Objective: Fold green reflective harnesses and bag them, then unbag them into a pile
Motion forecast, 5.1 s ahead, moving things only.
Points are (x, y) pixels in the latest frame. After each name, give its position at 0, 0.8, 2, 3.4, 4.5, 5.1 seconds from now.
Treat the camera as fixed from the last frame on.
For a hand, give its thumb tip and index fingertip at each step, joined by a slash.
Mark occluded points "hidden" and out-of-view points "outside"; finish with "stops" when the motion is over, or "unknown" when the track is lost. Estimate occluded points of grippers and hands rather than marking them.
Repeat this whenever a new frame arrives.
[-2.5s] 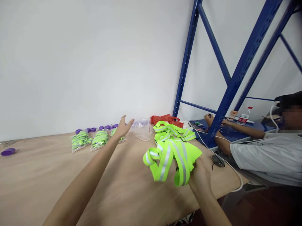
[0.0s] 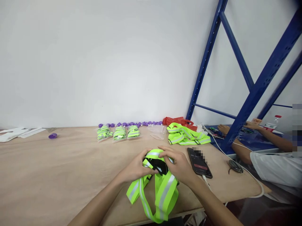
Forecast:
green reflective harness: (157, 182) (152, 177) (186, 108) (178, 129) stops
green reflective harness: (133, 132) (133, 132) (137, 127) (153, 174) (210, 166) (175, 156)
clear plastic bag: (133, 133) (133, 133) (136, 128) (152, 172) (137, 124) (137, 128)
left hand: (158, 172)/(157, 152) (147, 158)/(147, 150) (139, 128)/(137, 128) (159, 159)/(155, 164) (136, 124)/(131, 128) (159, 139)/(158, 145)
right hand: (164, 157)/(159, 158) (168, 165)/(159, 159) (176, 105)/(182, 102) (158, 173)/(149, 161) (215, 149)/(209, 150) (213, 128)/(205, 129)

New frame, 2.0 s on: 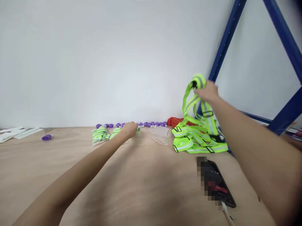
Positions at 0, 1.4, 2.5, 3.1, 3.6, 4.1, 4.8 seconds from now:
green reflective harness: (198, 108) (186, 135) stops
green reflective harness: (136, 130) (149, 213) (244, 209) (188, 208) outside (161, 223) (150, 200)
clear plastic bag: (135, 131) (150, 198) (136, 127) (136, 131) stops
left hand: (138, 132)/(136, 131) (159, 186)/(154, 192) (133, 128)/(128, 133) (159, 160)/(158, 165) (152, 176)/(151, 174) (159, 171)/(158, 170) (151, 168)/(150, 172)
right hand: (185, 104)/(192, 100) (158, 201)/(147, 182) (251, 177)/(237, 175) (260, 153)/(238, 149) (211, 162)/(201, 155) (163, 195)/(164, 192) (164, 205)/(156, 186)

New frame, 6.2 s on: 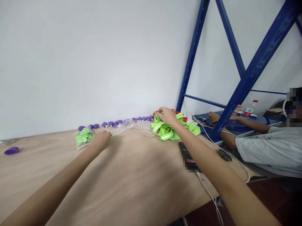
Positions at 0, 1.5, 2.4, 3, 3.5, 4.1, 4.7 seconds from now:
green reflective harness: (109, 135) (146, 191) (164, 160) (164, 171) (146, 182) (145, 192) (148, 186)
clear plastic bag: (109, 136) (149, 182) (117, 132) stops
left hand: (108, 139)/(108, 143) (146, 172)/(146, 176) (151, 154)/(151, 143) (148, 166)/(146, 160) (139, 154)/(140, 159) (147, 178)/(144, 175) (143, 167)/(141, 170)
right hand: (153, 114)/(156, 114) (151, 178)/(145, 174) (176, 155)/(175, 156) (190, 150)/(190, 148) (156, 191)/(152, 193) (161, 184)/(152, 183) (167, 183)/(156, 187)

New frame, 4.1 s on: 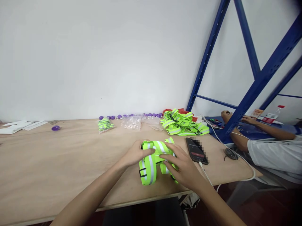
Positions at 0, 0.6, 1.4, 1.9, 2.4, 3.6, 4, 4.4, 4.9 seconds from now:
green reflective harness: (155, 160) (157, 157) (154, 160) (156, 165) (159, 165) (180, 103) (180, 118) stops
green reflective harness: (105, 124) (105, 124) (105, 124) (105, 124) (105, 124) (105, 121) (107, 126) (122, 146) (132, 144)
clear plastic bag: (106, 126) (106, 126) (106, 126) (106, 126) (106, 126) (106, 122) (107, 127) (122, 147) (131, 146)
left hand: (157, 151)/(154, 151) (154, 144)/(152, 148) (153, 161)/(153, 148) (154, 161)/(148, 146) (154, 159)/(152, 148) (108, 129)/(109, 128) (105, 127)/(103, 130) (130, 139)/(126, 144) (135, 137)/(132, 140)
right hand: (167, 159)/(160, 157) (172, 158)/(163, 160) (167, 164)/(159, 159) (162, 169)/(156, 162) (166, 165)/(156, 160) (180, 96)/(182, 98) unknown

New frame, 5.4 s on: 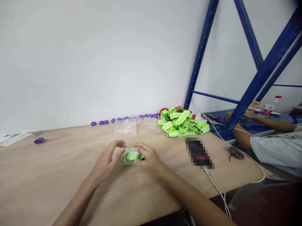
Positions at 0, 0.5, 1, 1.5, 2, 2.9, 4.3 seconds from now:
green reflective harness: (131, 156) (146, 161) (155, 172) (148, 187) (150, 185) (143, 189) hidden
clear plastic bag: (129, 156) (106, 150) (104, 132) stops
left hand: (124, 149)/(125, 146) (99, 144)/(94, 153) (129, 132)/(131, 125) (143, 152)/(144, 139) (141, 145)/(142, 140) (146, 147)/(148, 150) (112, 134)/(117, 140)
right hand: (134, 158)/(132, 153) (166, 140)/(163, 144) (178, 132)/(182, 146) (173, 134)/(168, 133) (170, 137)/(166, 134) (158, 161)/(149, 153) (172, 157)/(169, 160)

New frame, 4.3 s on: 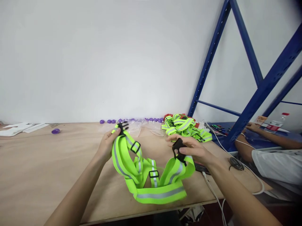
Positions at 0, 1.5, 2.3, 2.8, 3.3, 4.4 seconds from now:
green reflective harness: (151, 176) (192, 69) (184, 127) stops
left hand: (125, 129)/(128, 135) (197, 108)/(184, 101) (122, 137)/(119, 130) (109, 158)/(108, 151) (113, 180)/(113, 168) (112, 180)/(113, 168)

